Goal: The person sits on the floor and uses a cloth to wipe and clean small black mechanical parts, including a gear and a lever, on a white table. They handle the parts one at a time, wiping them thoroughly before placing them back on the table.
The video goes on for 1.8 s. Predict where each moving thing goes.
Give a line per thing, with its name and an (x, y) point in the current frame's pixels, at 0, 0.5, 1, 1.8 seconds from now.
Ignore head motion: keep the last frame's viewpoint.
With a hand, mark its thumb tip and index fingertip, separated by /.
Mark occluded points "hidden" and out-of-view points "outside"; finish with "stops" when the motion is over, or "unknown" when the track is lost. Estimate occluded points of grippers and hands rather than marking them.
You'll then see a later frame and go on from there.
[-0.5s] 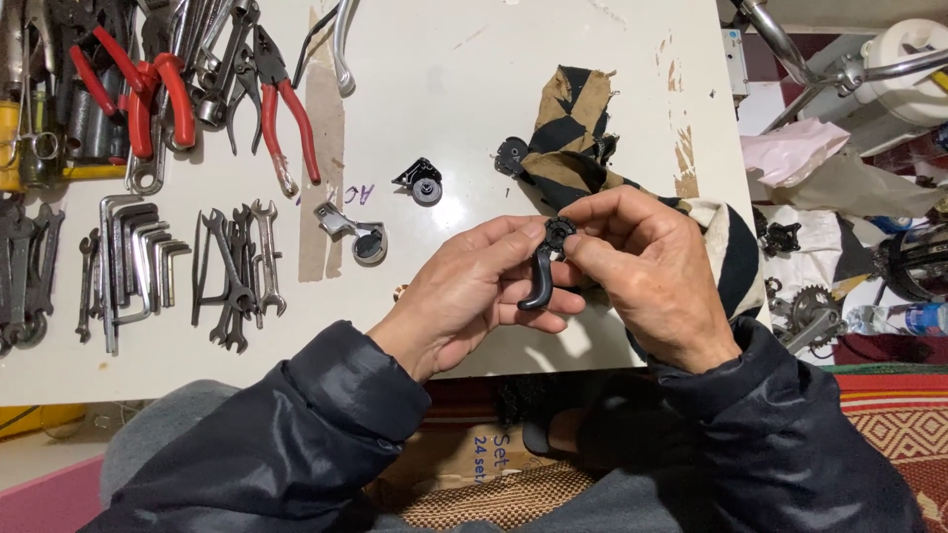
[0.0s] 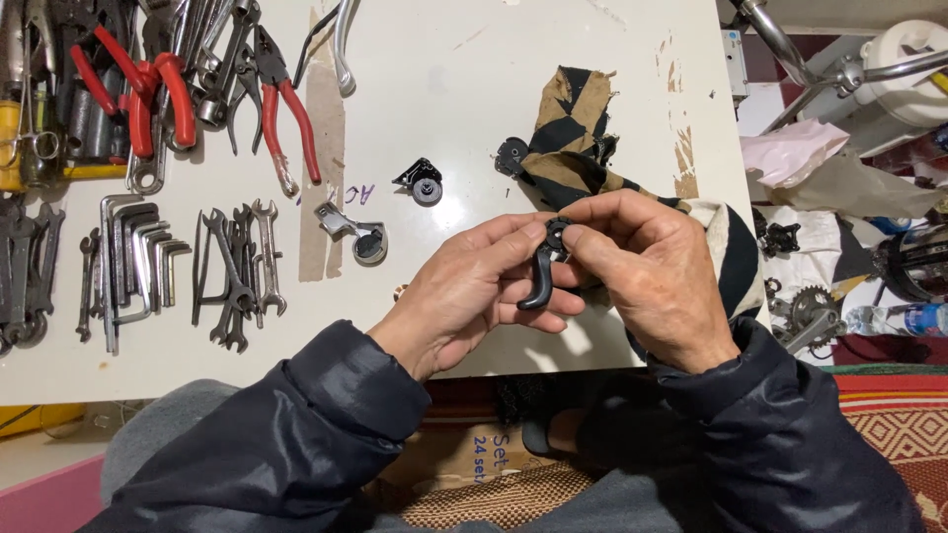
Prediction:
right hand: (574, 240)/(565, 220) (591, 229)/(565, 216) stops

